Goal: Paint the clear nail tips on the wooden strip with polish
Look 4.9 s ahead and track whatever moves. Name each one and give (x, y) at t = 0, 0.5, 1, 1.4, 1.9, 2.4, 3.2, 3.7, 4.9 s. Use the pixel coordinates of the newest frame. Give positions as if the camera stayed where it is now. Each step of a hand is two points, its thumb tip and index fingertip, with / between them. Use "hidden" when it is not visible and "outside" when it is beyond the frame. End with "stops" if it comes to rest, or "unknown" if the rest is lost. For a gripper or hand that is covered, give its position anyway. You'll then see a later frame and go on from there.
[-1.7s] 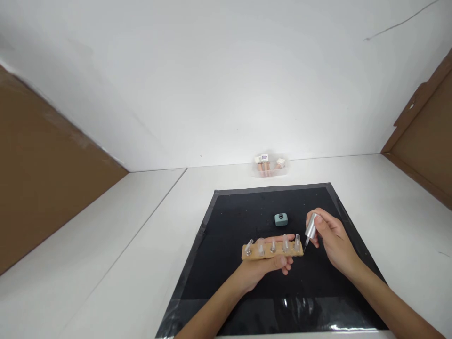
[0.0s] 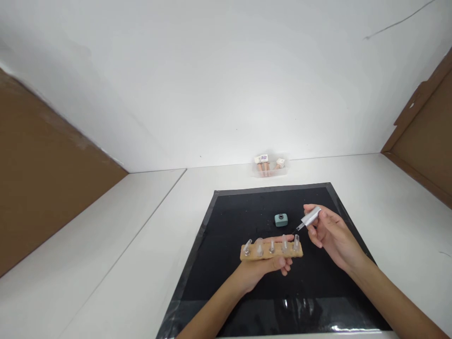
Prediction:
silver nail polish brush cap: (310, 218) (314, 226) (313, 227) (309, 228) (310, 224) (317, 227) (313, 222) stops
left hand: (288, 260)/(295, 238) (283, 252)/(290, 233) (282, 254)/(290, 235) (284, 257)/(293, 237) (287, 262)/(296, 241) (292, 268)/(299, 243) (287, 261)/(295, 241) stops
right hand: (319, 209)/(303, 209) (320, 220)/(310, 220) (319, 222)/(308, 222) (314, 221)/(305, 223) (315, 213)/(306, 219) (319, 213)/(313, 228) (315, 206)/(315, 224) stops

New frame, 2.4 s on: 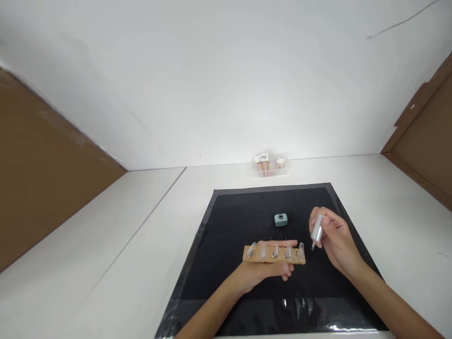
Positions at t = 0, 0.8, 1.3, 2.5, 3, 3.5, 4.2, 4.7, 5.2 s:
silver nail polish brush cap: (317, 229) (313, 224) (314, 221) stops
left hand: (292, 269)/(299, 243) (288, 263)/(295, 242) (289, 261)/(298, 246) (288, 264)/(293, 248) (290, 270)/(294, 250) (292, 277)/(294, 252) (297, 279)/(291, 250) (296, 277)/(289, 244) (295, 275)/(287, 234)
right hand: (320, 215)/(313, 229) (316, 208)/(315, 225) stops

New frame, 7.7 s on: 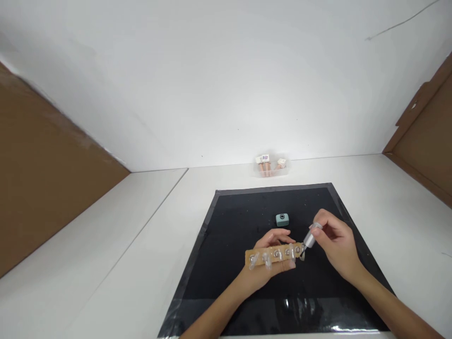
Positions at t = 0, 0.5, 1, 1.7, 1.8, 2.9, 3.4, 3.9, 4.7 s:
wooden strip with clear nail tips: (275, 254) (274, 253) (274, 259) (273, 258) (273, 257) (272, 247) (271, 246) (271, 245) (274, 250)
silver nail polish brush cap: (311, 236) (312, 231) (313, 230) (310, 211) (307, 213) (306, 213) (306, 217) (308, 222) (309, 229)
left hand: (297, 266)/(289, 235) (297, 264)/(282, 247) (294, 265)/(278, 250) (295, 267)/(275, 252) (297, 267)/(275, 250) (294, 251)/(274, 245) (296, 249)/(274, 245) (294, 252)/(276, 247) (296, 262)/(277, 253)
right hand: (310, 224)/(318, 240) (312, 221)/(316, 235) (315, 220)/(317, 233) (318, 206)/(309, 207) (314, 207)/(306, 207) (312, 207)/(304, 207) (312, 211)/(303, 211) (313, 211)/(304, 216) (311, 216)/(309, 226)

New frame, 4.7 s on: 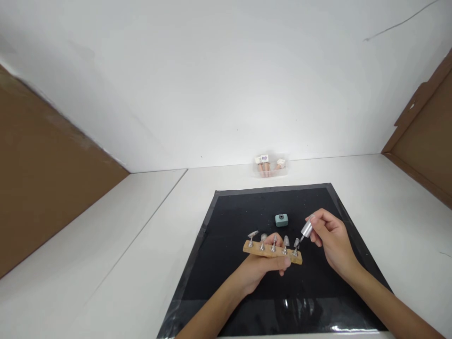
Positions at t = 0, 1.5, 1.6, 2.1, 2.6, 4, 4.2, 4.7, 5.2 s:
left hand: (294, 262)/(275, 253) (295, 273)/(274, 252) stops
right hand: (309, 216)/(308, 226) (309, 215)/(314, 228) (312, 215)/(314, 227) (308, 218)/(308, 229) (307, 223)/(308, 233) (313, 215)/(313, 228) (315, 220)/(312, 231) (316, 217)/(313, 228) (318, 214)/(313, 225)

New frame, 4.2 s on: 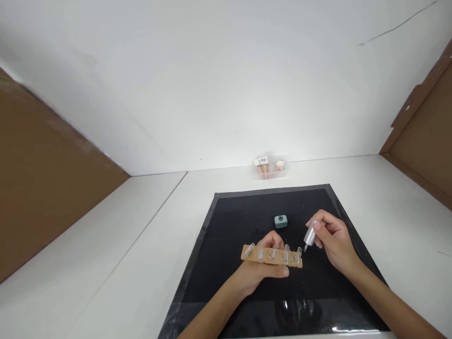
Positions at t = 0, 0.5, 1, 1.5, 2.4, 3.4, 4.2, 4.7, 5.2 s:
wooden strip with clear nail tips: (272, 255) (272, 255) (272, 254) (270, 253) (267, 247) stops
silver nail polish brush cap: (311, 234) (312, 231) (313, 230) (313, 219) (315, 217) (302, 232) (304, 224) stops
left hand: (293, 275)/(273, 252) (293, 275)/(272, 253) (293, 274)/(273, 252) (291, 271)/(272, 251) (287, 260)/(269, 245) stops
right hand: (312, 220)/(309, 231) (313, 217)/(311, 228) (315, 214)/(311, 226) (317, 207)/(312, 215) (310, 215)/(308, 214) (298, 224)/(293, 233) (301, 220)/(293, 224) (303, 218)/(293, 223) (306, 220)/(292, 221)

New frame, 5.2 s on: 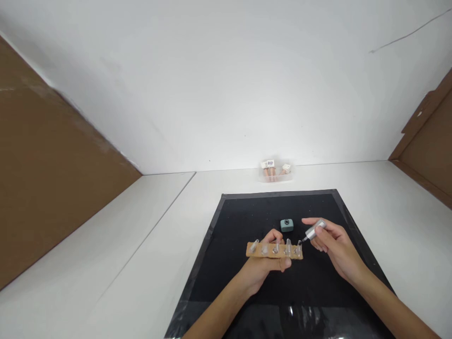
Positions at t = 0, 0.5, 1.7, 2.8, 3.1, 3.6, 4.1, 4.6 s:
silver nail polish brush cap: (314, 231) (313, 234) (314, 238) (311, 239) (312, 240) (313, 242) (314, 228) (311, 238)
right hand: (315, 225)/(300, 225) (313, 231)/(299, 228) (312, 235)/(298, 231) (309, 239)/(296, 235) (308, 241)/(295, 238) (308, 241)/(294, 239) (310, 227)/(300, 224) (306, 238)/(296, 236)

